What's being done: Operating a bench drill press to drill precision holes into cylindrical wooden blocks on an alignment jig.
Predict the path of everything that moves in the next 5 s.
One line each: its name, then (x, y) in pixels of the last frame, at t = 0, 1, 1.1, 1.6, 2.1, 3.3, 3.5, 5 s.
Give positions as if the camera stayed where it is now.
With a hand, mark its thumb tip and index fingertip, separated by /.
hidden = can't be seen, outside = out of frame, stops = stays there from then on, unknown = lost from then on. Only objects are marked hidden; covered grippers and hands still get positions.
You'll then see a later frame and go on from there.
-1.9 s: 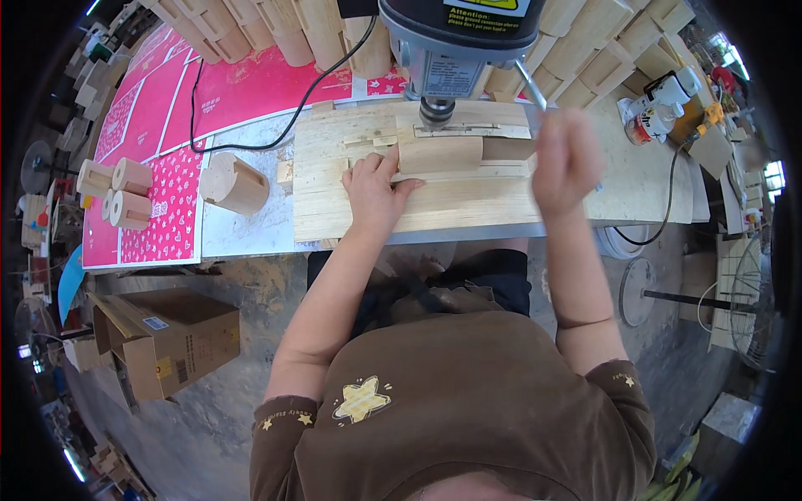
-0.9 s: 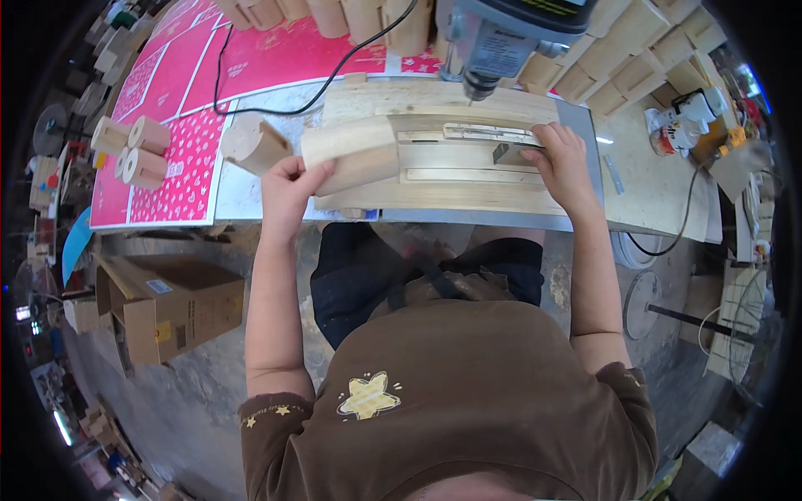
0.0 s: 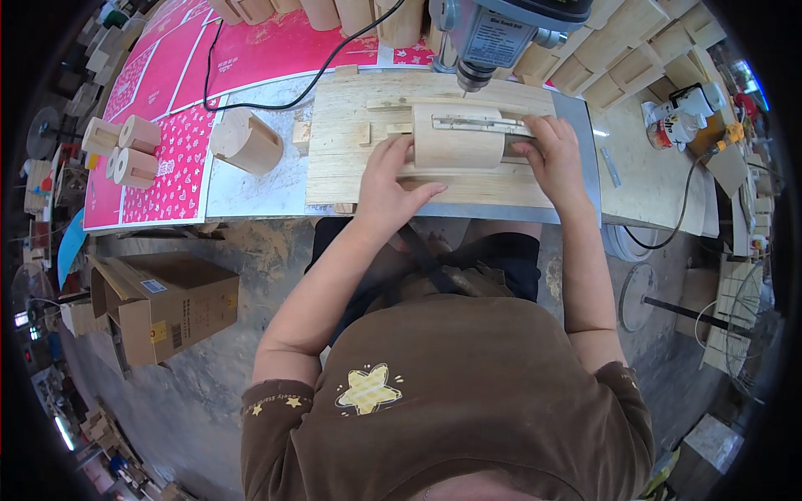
grooved wooden cylinder block: (457, 137) (432, 117) (434, 116) (432, 117) (462, 118) (452, 119) (387, 135) (107, 171)
wooden sliding jig with metal guide: (491, 145) (477, 130) (479, 130) (477, 129) (504, 131) (500, 130) (482, 139) (475, 169)
drill press feed lever with red knob: hidden (589, 58) (577, 75) (588, 59) (578, 58) hidden hidden hidden
left hand: (442, 181)/(413, 136) (409, 159)/(393, 120) (410, 158)/(393, 119) (408, 160)/(392, 121) (436, 157)/(423, 116) (425, 153)/(411, 128) (367, 160)/(352, 150) (117, 169)/(96, 170)
right hand: (519, 144)/(524, 121) (615, 46)/(604, 46) (586, 95)/(578, 95) (611, 44)/(597, 55) (609, 51)/(597, 62) (519, 127)/(527, 108) (520, 140)/(529, 123) (529, 165)/(533, 141)

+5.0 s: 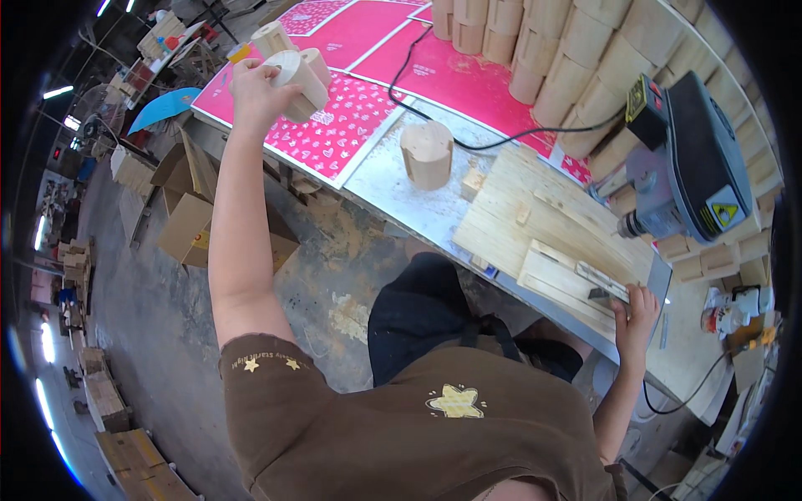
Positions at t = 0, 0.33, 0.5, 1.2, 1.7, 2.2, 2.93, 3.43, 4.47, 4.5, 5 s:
grooved wooden cylinder block: (296, 83) (260, 56) (255, 62) stops
grooved wooden cylinder block: (427, 154) (427, 154) (427, 154) (427, 154) (432, 163) (512, 222) (535, 262) (538, 265) (592, 249) (591, 244) (572, 232)
wooden sliding jig with metal guide: (576, 287) (581, 295) (586, 300) (585, 291) (583, 284) (576, 274) (577, 288) (579, 289) (609, 267) (608, 263) (594, 255)
left hand: (293, 88)/(270, 71) (259, 60)/(244, 50) (252, 62)/(242, 52) (301, 77)/(275, 66) (457, 191)/(399, 139) (486, 241)/(509, 171) (522, 265)/(536, 236) (529, 266)/(535, 240) (552, 285)/(558, 232) (552, 280)/(558, 227) (538, 253)/(542, 215)
right hand: (615, 304)/(627, 288) (620, 318)/(632, 301) (621, 325)/(633, 308) (622, 316)/(635, 298) (616, 306)/(630, 289) (612, 294)/(626, 278) (610, 300)/(623, 284) (614, 298)/(625, 280) (614, 276)/(629, 259) (615, 271)/(629, 254) (715, 230)/(722, 220)

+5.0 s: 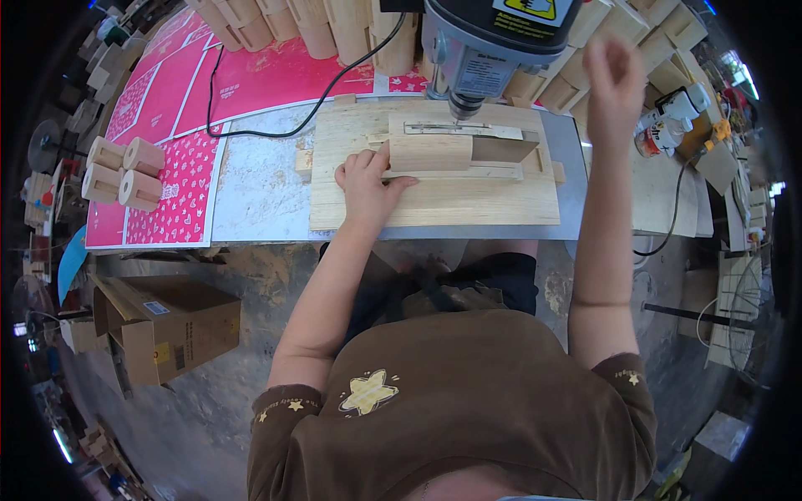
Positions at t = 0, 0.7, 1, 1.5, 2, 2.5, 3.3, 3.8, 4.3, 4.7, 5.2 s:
grooved wooden cylinder block: (431, 144) (435, 144) (431, 146) (463, 148) (460, 150) (457, 147) (374, 170) (454, 163) (442, 142) (427, 144) (427, 145)
wooden sliding jig with metal guide: (472, 152) (478, 153) (475, 155) (508, 156) (505, 155) (501, 154) (470, 166) (500, 172) (486, 150) (471, 153) (472, 154)
drill press feed lever with red knob: hidden (548, 107) (560, 94) (586, 54) (541, 110) (572, 2) hidden hidden hidden hidden (565, 82)
left hand: (412, 183)/(393, 147) (416, 181)/(399, 141) (413, 184)/(396, 145) (442, 183)/(422, 144) (441, 181)/(423, 143) (444, 178)/(431, 154) (351, 160)/(346, 175) (432, 156)/(422, 169) (422, 190)/(401, 147) (411, 184)/(398, 147) (407, 184)/(392, 148)
right hand: (585, 48)/(589, 34) (533, 139)/(527, 134) (571, 114)/(561, 109) (592, 23)/(588, 34) (530, 142)/(528, 137) outside (514, 163)/(522, 145) (516, 172)/(520, 150) (503, 151)/(503, 124) (595, 59)/(604, 42) (581, 81)/(578, 82)

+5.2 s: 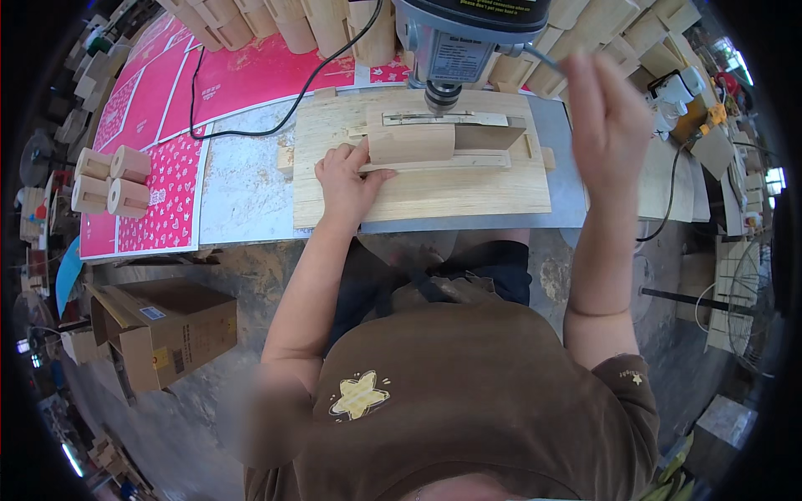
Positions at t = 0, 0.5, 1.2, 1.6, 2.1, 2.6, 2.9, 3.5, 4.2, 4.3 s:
grooved wooden cylinder block: (411, 134) (414, 135) (441, 133) (447, 133) (443, 133) (402, 156) (344, 162) (432, 161) (416, 133) (417, 133)
wooden sliding jig with metal guide: (456, 142) (458, 142) (486, 141) (491, 142) (487, 139) (468, 154) (456, 157) (479, 166) (461, 140) (462, 140)
drill press feed lever with red knob: (548, 61) (537, 87) (547, 64) (531, 93) outside outside outside hidden hidden hidden
left hand: (391, 176)/(373, 140) (393, 176)/(377, 139) (417, 173)/(400, 138) (422, 172)/(406, 139) (424, 167)/(409, 141) (385, 192)/(366, 176) (326, 173)/(312, 188) (397, 141)/(393, 164) (397, 174)/(376, 135) (395, 174)/(377, 136)
right hand: (566, 60)/(563, 61) (530, 116)/(526, 112) (556, 79)/(549, 84) (517, 127)/(517, 124) outside (499, 147)/(499, 128) (499, 147)/(503, 127) (486, 158)/(486, 133) (484, 141)/(483, 105) (497, 124)/(504, 87)

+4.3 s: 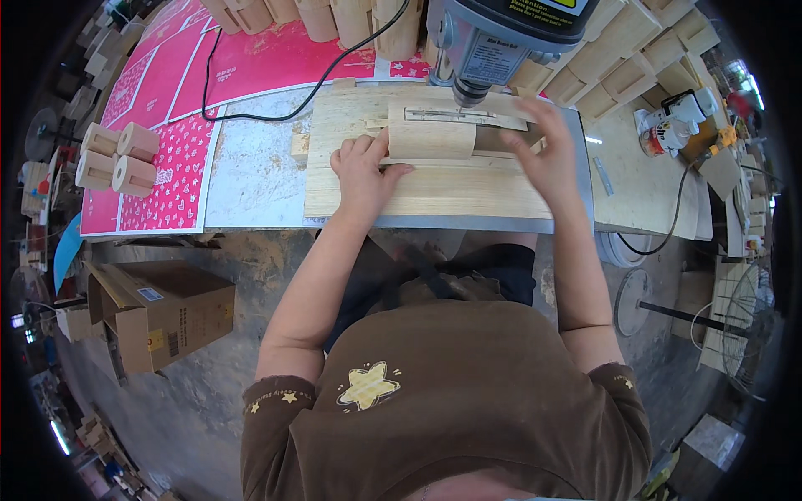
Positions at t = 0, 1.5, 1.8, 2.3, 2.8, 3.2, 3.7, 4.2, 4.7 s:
grooved wooden cylinder block: (432, 130) (464, 131) (462, 133) (457, 132) (461, 132) (351, 150) (158, 179) (104, 135) (111, 134)
wooden sliding jig with metal guide: (476, 140) (507, 144) (505, 145) (501, 142) (505, 143) (471, 158) (470, 161) (487, 164) (482, 178)
drill press feed lever with red knob: hidden hidden (567, 87) (581, 67) hidden hidden hidden hidden hidden
left hand: (408, 170)/(392, 131) (437, 169)/(423, 130) (435, 170)/(421, 130) (430, 170)/(415, 132) (435, 164)/(423, 138) (330, 156)/(322, 145) (168, 172)/(149, 166) (109, 127)/(98, 129) (112, 120)/(96, 122)
right hand: (513, 128)/(524, 91) outside (568, 114)/(559, 117) (594, 55)/(593, 39) (532, 117)/(537, 99) (531, 157)/(534, 137) (537, 167)/(541, 145) (541, 176)/(550, 153) (537, 191)/(545, 166)

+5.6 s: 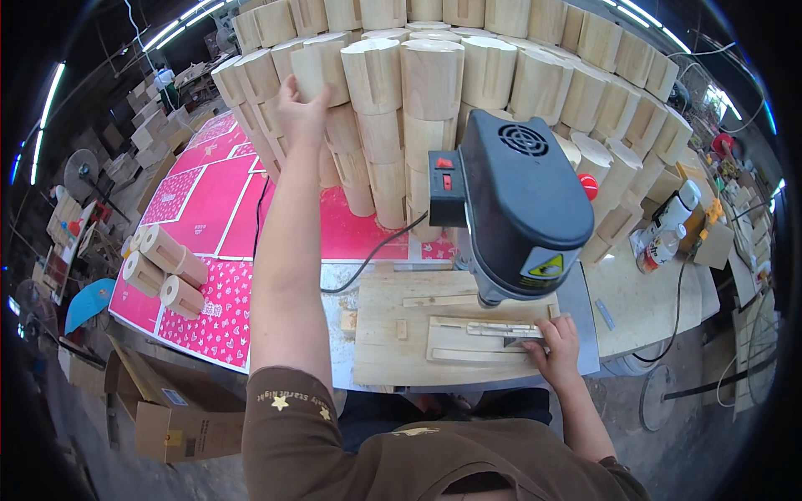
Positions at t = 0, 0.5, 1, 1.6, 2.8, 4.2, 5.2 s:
grooved wooden cylinder block: (321, 71) (396, 331) (417, 360) (474, 340) (459, 309) (486, 311) (469, 307)
wooden sliding jig with metal guide: (486, 342) (484, 347) (484, 348) (512, 342) (494, 315) (522, 317) (530, 314)
drill press feed lever with red knob: (586, 190) (586, 190) hidden hidden (591, 233) (562, 280) (531, 196)
left hand: (327, 87)/(294, 78) (378, 321)/(374, 297) (408, 351)/(410, 330) (432, 327)/(425, 317) (445, 340)/(426, 307) (469, 340)/(452, 308) (451, 333)/(443, 320)
right hand: (528, 343)/(538, 325) (525, 341)/(533, 319) (521, 335)/(528, 315) (521, 336)/(529, 318) (610, 220)/(598, 208) (559, 314)/(548, 309) (520, 303)/(531, 281)

